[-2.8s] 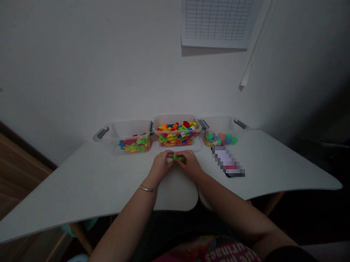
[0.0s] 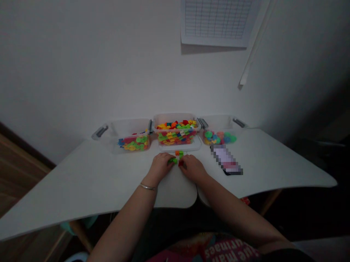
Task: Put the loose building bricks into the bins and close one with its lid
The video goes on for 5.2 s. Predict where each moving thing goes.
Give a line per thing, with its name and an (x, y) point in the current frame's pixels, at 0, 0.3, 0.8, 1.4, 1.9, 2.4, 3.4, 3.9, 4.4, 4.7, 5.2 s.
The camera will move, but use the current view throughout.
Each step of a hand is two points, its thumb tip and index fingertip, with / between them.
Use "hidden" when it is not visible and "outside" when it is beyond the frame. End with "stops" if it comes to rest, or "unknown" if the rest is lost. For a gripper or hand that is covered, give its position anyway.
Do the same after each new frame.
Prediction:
red building brick: (181, 163) (182, 155) (196, 126) hidden hidden hidden hidden hidden hidden hidden hidden
green building brick: hidden hidden (175, 160) (175, 160) (174, 158) (175, 155) (184, 145) (193, 125) hidden hidden hidden
left hand: (172, 163)/(175, 158) (173, 163)/(175, 159) (172, 163)/(174, 159) (172, 163)/(174, 159) (172, 161)/(174, 156) (174, 158)/(173, 149) (174, 159)/(175, 152) (172, 158)/(176, 152) (171, 157)/(173, 149) stops
right hand: (182, 165)/(180, 164) (183, 157)/(182, 153) (197, 126)/(196, 125) (185, 132)/(187, 129) (184, 135)/(183, 127) (177, 155)/(178, 150) (186, 146)/(185, 143) (192, 126)/(189, 125) (186, 134)/(186, 129) (187, 137)/(184, 131) (177, 158)/(176, 154)

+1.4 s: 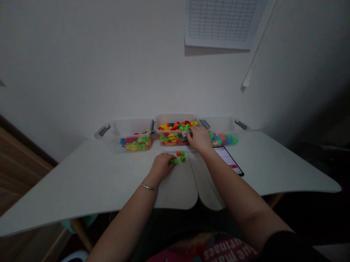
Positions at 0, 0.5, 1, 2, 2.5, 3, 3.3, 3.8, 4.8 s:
green building brick: (176, 161) (175, 159) (177, 156) (186, 145) (195, 126) hidden hidden hidden hidden
left hand: (173, 164)/(176, 159) (173, 161)/(175, 157) (175, 159)/(175, 150) (175, 159)/(176, 152) (174, 159)/(178, 152) (173, 158)/(175, 150) (173, 158)/(174, 149) (175, 159)/(175, 149) (176, 164)/(178, 153)
right hand: (187, 133)/(189, 130) (186, 136)/(185, 128) (179, 155)/(180, 151) (187, 147)/(187, 144) (194, 127)/(191, 126) (188, 135)/(188, 130) (189, 138)/(186, 132) (179, 158)/(177, 154) (183, 154)/(182, 150)

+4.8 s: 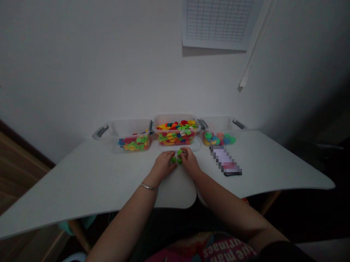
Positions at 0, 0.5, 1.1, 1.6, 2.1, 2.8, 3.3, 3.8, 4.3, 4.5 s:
green building brick: (180, 153) (189, 136) (192, 127) hidden hidden hidden hidden hidden hidden hidden
green building brick: (179, 161) (179, 161) (179, 161) (179, 161) (179, 162) (178, 163) (182, 154) (190, 122) hidden hidden
left hand: (175, 164)/(176, 153) (173, 163)/(176, 155) (176, 166)/(179, 162) (174, 165)/(176, 155) (170, 161)/(170, 150) (169, 162)/(172, 152) (171, 162)/(174, 156) stops
right hand: (181, 154)/(181, 149) (190, 140)/(190, 135) (192, 128)/(190, 127) (188, 134)/(187, 126) (175, 159)/(175, 152) (179, 166)/(176, 163) (183, 156)/(179, 155) (192, 126)/(188, 125) (184, 132)/(184, 130) (184, 134)/(185, 127)

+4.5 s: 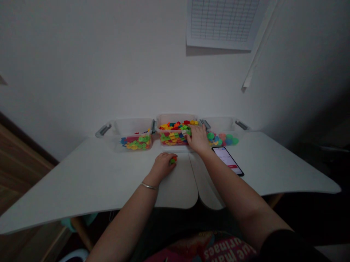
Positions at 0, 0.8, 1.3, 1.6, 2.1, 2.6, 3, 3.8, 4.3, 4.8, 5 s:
orange building brick: (175, 158) (180, 158) (180, 159) (186, 149) (196, 125) hidden hidden hidden hidden hidden hidden
green building brick: (173, 161) (174, 159) (173, 159) (173, 159) (173, 159) (173, 159) (173, 159) (175, 158) (179, 161) (195, 129) (194, 128)
left hand: (174, 164)/(176, 157) (173, 162)/(175, 157) (172, 161)/(174, 157) (172, 161)/(174, 157) (171, 162)/(174, 157) (171, 162)/(176, 156) (172, 161)/(176, 156) (174, 157)/(171, 147) (175, 158)/(175, 151) (170, 158)/(171, 148) (169, 159)/(170, 149)
right hand: (187, 134)/(188, 127) (182, 161)/(177, 157) (180, 162)/(177, 157) (185, 152)/(185, 147) (197, 126)/(193, 124) (190, 133)/(191, 128) (188, 136)/(191, 125) (177, 162)/(171, 156) (177, 162)/(172, 158) (195, 130)/(195, 127) (197, 127)/(194, 126)

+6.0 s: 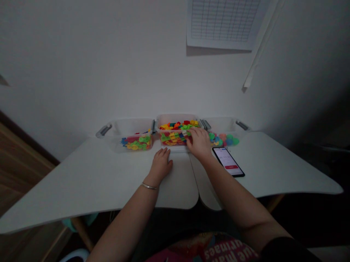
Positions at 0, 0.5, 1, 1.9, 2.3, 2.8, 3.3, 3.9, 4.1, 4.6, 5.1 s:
clear bin of colorful building bricks: (179, 130) (179, 130) (178, 131) (180, 157) (179, 159) (180, 159) (179, 160) (179, 160) (179, 160) (177, 161) (173, 159)
left hand: (170, 161)/(170, 151) (169, 159)/(169, 148) (166, 154)/(158, 139) (159, 156)/(153, 136) (158, 165)/(162, 147) (157, 165)/(163, 149) (157, 166)/(164, 150) (158, 164)/(165, 150) (158, 165)/(164, 150) (169, 164)/(173, 155) (177, 171)/(179, 169)
right hand: (189, 138)/(187, 131) (188, 136)/(185, 131) (189, 134)/(188, 133) (193, 165)/(193, 166) (187, 173)/(191, 169) (168, 167)/(169, 169) (184, 160)/(184, 156) (187, 154)/(186, 154) (192, 149)/(187, 149) (206, 144)/(203, 136) (204, 144)/(200, 137)

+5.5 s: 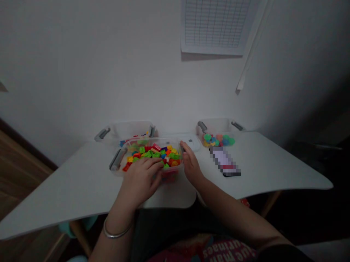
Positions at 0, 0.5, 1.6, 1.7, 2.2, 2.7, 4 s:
clear bin of colorful building bricks: (149, 160) (142, 160) (143, 160) (143, 160) (150, 160) (156, 160) (162, 161)
white plastic bin lid: (178, 142) (178, 142) (178, 142) (180, 143) (178, 140) (176, 124) (171, 149)
left hand: (160, 172)/(163, 167) (165, 159)/(166, 152) (165, 162)/(167, 162) (165, 162)/(167, 162) (172, 163)/(172, 163) (180, 163)/(181, 158) (136, 155)/(137, 149)
right hand: (183, 153)/(180, 144) (184, 148)/(178, 143) (195, 150)/(195, 151) (196, 150)/(195, 151) (195, 144)/(194, 143) (199, 136)/(199, 134) (201, 146)/(200, 139)

